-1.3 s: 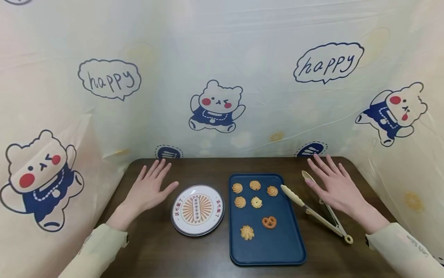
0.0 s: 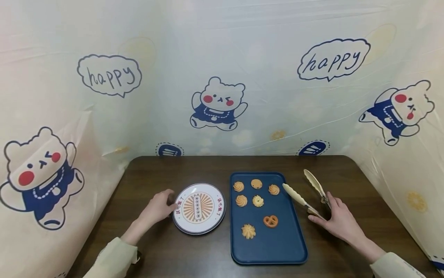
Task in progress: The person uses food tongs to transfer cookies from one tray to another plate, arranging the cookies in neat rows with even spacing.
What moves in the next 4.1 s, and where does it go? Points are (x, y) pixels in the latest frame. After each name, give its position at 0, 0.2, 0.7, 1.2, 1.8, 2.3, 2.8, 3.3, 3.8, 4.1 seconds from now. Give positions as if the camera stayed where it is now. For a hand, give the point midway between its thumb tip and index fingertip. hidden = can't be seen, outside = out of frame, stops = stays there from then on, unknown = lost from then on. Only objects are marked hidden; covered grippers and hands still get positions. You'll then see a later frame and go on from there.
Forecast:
metal tongs with cream tips: (314, 203) (313, 202) (314, 202) (314, 201) (306, 196) (299, 197) (295, 196) (295, 196) (291, 193) (280, 189)
golden swirl cookie: (274, 189) (274, 189) (274, 189) (274, 189) (274, 189) (274, 189) (274, 189) (274, 189) (268, 187) (257, 183)
left hand: (168, 200) (169, 203) (170, 204) (171, 203) (173, 205) stops
right hand: (314, 206) (314, 206) (312, 205) (312, 204) (304, 197) (296, 199) (294, 199) (294, 199) (290, 195) (280, 192)

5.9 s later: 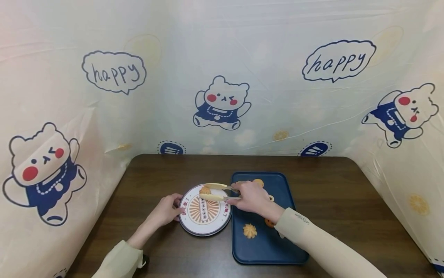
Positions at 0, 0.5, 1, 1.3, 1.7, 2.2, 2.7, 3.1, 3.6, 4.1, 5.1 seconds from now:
metal tongs with cream tips: (225, 194) (221, 195) (221, 195) (220, 196) (223, 192) (242, 184) (261, 183) (271, 186) (276, 189) stops
right hand: (222, 195) (218, 196) (218, 196) (217, 196) (222, 193) (241, 185) (260, 184) (271, 188) (276, 191) stops

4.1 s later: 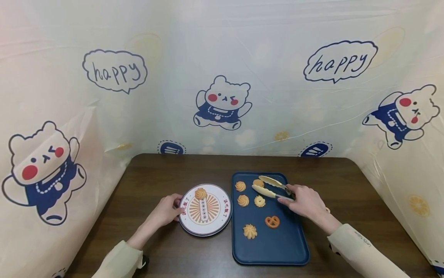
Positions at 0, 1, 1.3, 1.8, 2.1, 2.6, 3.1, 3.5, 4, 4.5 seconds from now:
metal tongs with cream tips: (277, 190) (276, 188) (270, 186) (256, 187) (249, 190) (239, 194) (236, 197) stops
round golden cookie: (258, 184) (256, 181) (249, 181) (235, 182) (228, 185) (219, 191) (216, 193) stops
right hand: (278, 193) (275, 190) (269, 188) (255, 190) (248, 192) (237, 196) stops

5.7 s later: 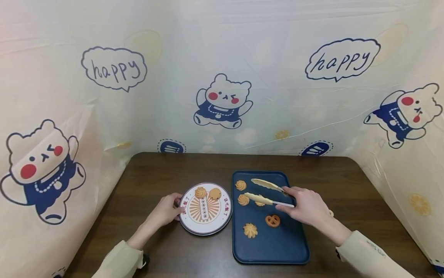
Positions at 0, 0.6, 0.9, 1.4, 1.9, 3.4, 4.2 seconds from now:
metal tongs with cream tips: (273, 195) (283, 205) (283, 207) (283, 208) (283, 208) (253, 199) (228, 201)
pale yellow flower cookie: (260, 202) (260, 202) (260, 202) (260, 200) (260, 200) (230, 195) (204, 199)
right hand: (273, 198) (281, 208) (282, 209) (282, 210) (283, 210) (251, 201) (225, 202)

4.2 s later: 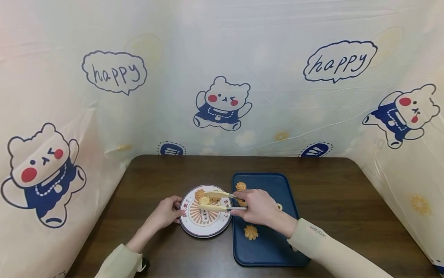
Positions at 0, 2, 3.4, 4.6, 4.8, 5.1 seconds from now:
metal tongs with cream tips: (228, 202) (214, 206) (254, 193) (294, 226) (297, 229) (299, 231)
pale yellow flower cookie: (205, 201) (193, 208) stops
right hand: (225, 204) (210, 208) (252, 196) (293, 228) (296, 231) (298, 234)

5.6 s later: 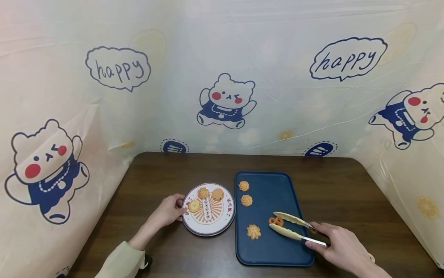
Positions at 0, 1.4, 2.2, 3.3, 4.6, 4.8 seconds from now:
metal tongs with cream tips: (302, 232) (272, 209) (245, 205) (231, 209) (232, 204) (235, 201)
brown pretzel-shaped cookie: (276, 222) (247, 202) (223, 201) (209, 206) stops
right hand: (301, 235) (270, 211) (245, 207) (228, 210) (231, 206) (234, 203)

